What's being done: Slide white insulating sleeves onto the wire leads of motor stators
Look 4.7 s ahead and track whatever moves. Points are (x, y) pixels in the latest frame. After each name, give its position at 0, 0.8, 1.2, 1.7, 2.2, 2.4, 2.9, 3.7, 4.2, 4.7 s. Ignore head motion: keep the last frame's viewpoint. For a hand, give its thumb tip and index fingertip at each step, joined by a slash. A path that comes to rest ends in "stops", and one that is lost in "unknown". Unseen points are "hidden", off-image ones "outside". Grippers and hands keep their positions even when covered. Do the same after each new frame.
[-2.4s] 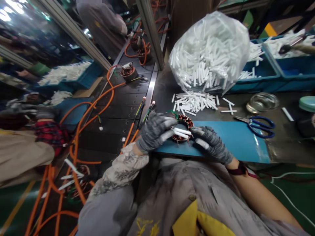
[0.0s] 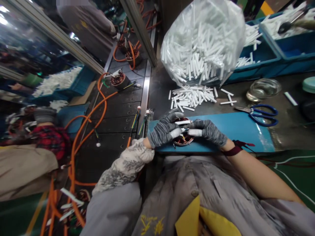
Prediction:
copper-wound motor stator with orange cable: (183, 131) (184, 132) (184, 132) (185, 132) (182, 129) (182, 128) (183, 131) (175, 128) (175, 129) (176, 130)
white insulating sleeve: (228, 102) (228, 102) (228, 102) (228, 102) (228, 102) (228, 102) (228, 102) (197, 125) (192, 133) (188, 140)
left hand: (182, 130)/(187, 126) (184, 136)/(187, 138) (184, 134)/(190, 130) (197, 133)/(199, 126) (182, 148)/(182, 125) (176, 141)/(180, 131) (180, 142)/(185, 133) (172, 140)/(176, 135) (173, 142)/(177, 134) (178, 143)/(180, 139)
right hand: (188, 133)/(182, 127) (185, 131)/(180, 126) (185, 131)/(181, 127) (198, 128)/(193, 124) (187, 143)/(188, 136) (184, 141)/(184, 139) (204, 123)/(201, 117) (195, 128)/(191, 126) (183, 137)/(177, 136) (186, 143)/(184, 139)

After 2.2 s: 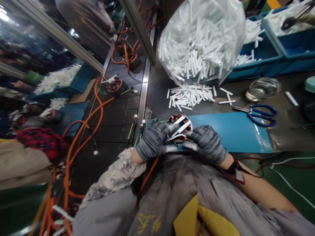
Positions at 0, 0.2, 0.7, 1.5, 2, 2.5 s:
copper-wound motor stator with orange cable: (179, 128) (178, 127) (180, 131) (172, 127) (171, 128) (173, 129)
white insulating sleeve: (227, 102) (227, 102) (227, 102) (193, 125) (188, 132) (183, 139)
left hand: (178, 148)/(178, 124) (173, 140)/(177, 130) (177, 141)/(181, 132) (169, 140)/(173, 135) (170, 141)/(173, 134) (175, 142)/(177, 138)
right hand: (183, 143)/(185, 135) (180, 141)/(180, 139) (201, 122)/(198, 116) (191, 128)/(188, 126) (179, 136)/(174, 135) (182, 143)/(180, 138)

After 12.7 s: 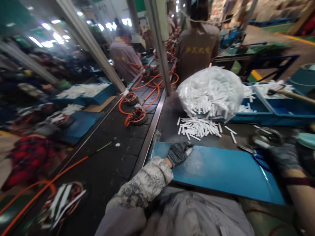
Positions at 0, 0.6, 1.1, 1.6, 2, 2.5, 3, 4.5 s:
copper-wound motor stator with orange cable: (138, 117) (154, 132) (173, 150) (187, 155) (186, 155) (183, 157) (183, 158) (189, 158)

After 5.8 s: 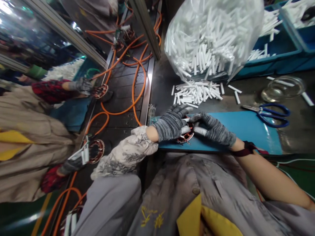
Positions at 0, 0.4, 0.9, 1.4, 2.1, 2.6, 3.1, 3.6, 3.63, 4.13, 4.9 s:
copper-wound motor stator with orange cable: (183, 130) (184, 129) (182, 128) (183, 128) (178, 123) stops
white insulating sleeve: (237, 98) (237, 98) (237, 98) (237, 98) (237, 98) (237, 98) (237, 98) (221, 122) (220, 125) (207, 130) (218, 130)
left hand: (188, 128)/(193, 119) (191, 124)/(190, 114) (191, 144)/(186, 144) (188, 147)/(188, 135) (186, 134)/(184, 121) (187, 133)/(186, 127) (187, 135)/(187, 129) (183, 133)/(188, 130) stops
right hand: (193, 128)/(190, 121) (202, 126)/(201, 125) (192, 140)/(190, 140) (198, 133)/(196, 133) (202, 125)/(201, 128) (192, 130)/(194, 127) (204, 121)/(201, 128) (218, 123)/(218, 117) (217, 125)/(216, 120) (206, 135)/(198, 132) (214, 131)/(209, 128)

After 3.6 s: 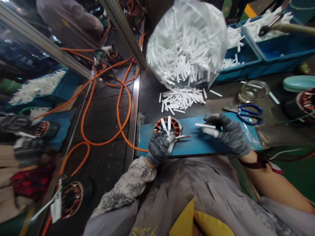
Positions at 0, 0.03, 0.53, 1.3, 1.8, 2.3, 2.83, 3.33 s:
copper-wound motor stator with orange cable: (168, 129) (168, 129) (168, 129) (167, 129) (168, 130) (168, 129) (144, 145) (75, 178)
white insulating sleeve: (205, 126) (204, 129) (193, 135) (203, 134) (184, 138) (184, 139) (156, 139) (92, 169)
left hand: (172, 139)/(176, 137) (172, 139)/(176, 136) (172, 139)/(175, 134) (173, 139)/(175, 135) (174, 139)/(175, 136) (172, 140)/(176, 136) (154, 154)/(147, 142) (96, 165)/(80, 158)
right hand: (203, 126)/(203, 120) (202, 129)/(202, 123) (193, 139)/(186, 137) (200, 135)/(196, 132) (185, 140)/(181, 137) (181, 143)/(180, 137) (202, 136)/(199, 132) (200, 139)/(195, 135)

